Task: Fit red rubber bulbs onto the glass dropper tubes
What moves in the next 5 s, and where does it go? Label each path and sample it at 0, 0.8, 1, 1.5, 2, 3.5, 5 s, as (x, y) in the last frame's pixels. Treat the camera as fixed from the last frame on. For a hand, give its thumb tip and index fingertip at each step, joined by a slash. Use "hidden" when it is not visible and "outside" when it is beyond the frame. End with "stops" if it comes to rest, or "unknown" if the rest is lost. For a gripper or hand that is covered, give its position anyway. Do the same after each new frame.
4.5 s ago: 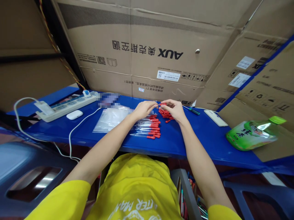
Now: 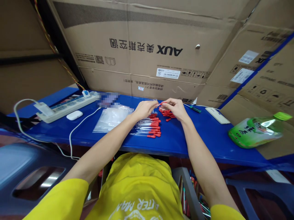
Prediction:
red rubber bulb: (160, 105) (161, 103) (161, 104) (160, 105) (160, 105) (161, 105) (154, 114)
glass dropper tube: (155, 106) (155, 104) (155, 105) (155, 106) (155, 106) (155, 105) (146, 114)
left hand: (158, 106)/(157, 109) (158, 104)/(158, 106) (158, 105)/(157, 109) (158, 106)/(157, 109) (158, 106)/(156, 110) (158, 105)/(157, 108) (149, 112)/(151, 112)
right hand: (162, 104)/(162, 105) (162, 104)/(163, 102) (162, 104)/(163, 104) (161, 105)/(162, 105) (161, 106)/(161, 105) (162, 105)/(163, 104) (158, 114)/(156, 113)

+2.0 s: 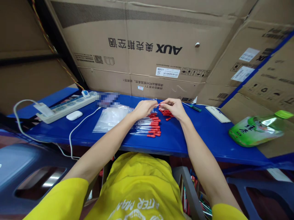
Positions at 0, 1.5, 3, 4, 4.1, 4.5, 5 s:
red rubber bulb: (159, 105) (161, 104) (154, 113) hidden hidden hidden hidden
glass dropper tube: (154, 106) (154, 104) (146, 114) hidden hidden hidden hidden
red rubber bulb: hidden hidden hidden hidden hidden (165, 120) (159, 105)
left hand: (158, 106)/(156, 109) (158, 105)/(156, 108) (149, 112)/(151, 111) (155, 107)/(156, 109) (154, 106)/(156, 108) (155, 103)/(155, 106) (156, 103)/(156, 107)
right hand: (160, 105)/(161, 105) (161, 104)/(162, 104) (158, 113)/(156, 113) (163, 108)/(163, 108) (163, 112)/(165, 112) (161, 121)/(168, 119) (158, 106)/(160, 105)

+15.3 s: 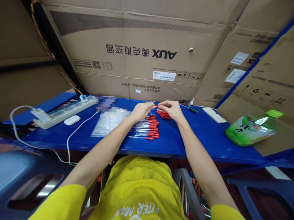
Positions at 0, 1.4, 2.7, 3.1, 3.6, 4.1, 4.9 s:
red rubber bulb: (158, 106) (151, 115) hidden hidden hidden hidden hidden
glass dropper tube: (152, 108) (143, 115) hidden hidden hidden hidden hidden
red rubber bulb: hidden hidden hidden hidden hidden (171, 112) (156, 103)
left hand: (155, 107)/(154, 110) (147, 115)/(148, 114) (154, 109)/(155, 109) (152, 105)/(153, 107) (152, 105)/(152, 109) (153, 106)/(154, 110) (153, 104)/(153, 109)
right hand: (158, 107)/(159, 106) (151, 114)/(151, 116) (158, 108)/(158, 106) (166, 112)/(164, 111) (174, 111)/(171, 109) (171, 112)/(170, 111) (155, 106)/(158, 104)

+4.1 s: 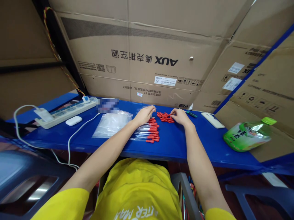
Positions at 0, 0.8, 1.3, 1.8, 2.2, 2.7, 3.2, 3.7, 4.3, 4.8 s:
red rubber bulb: (171, 116) (157, 107) (156, 105) (157, 106) (157, 108) (157, 109) stops
right hand: (171, 116)/(170, 114) (156, 109)/(159, 108) stops

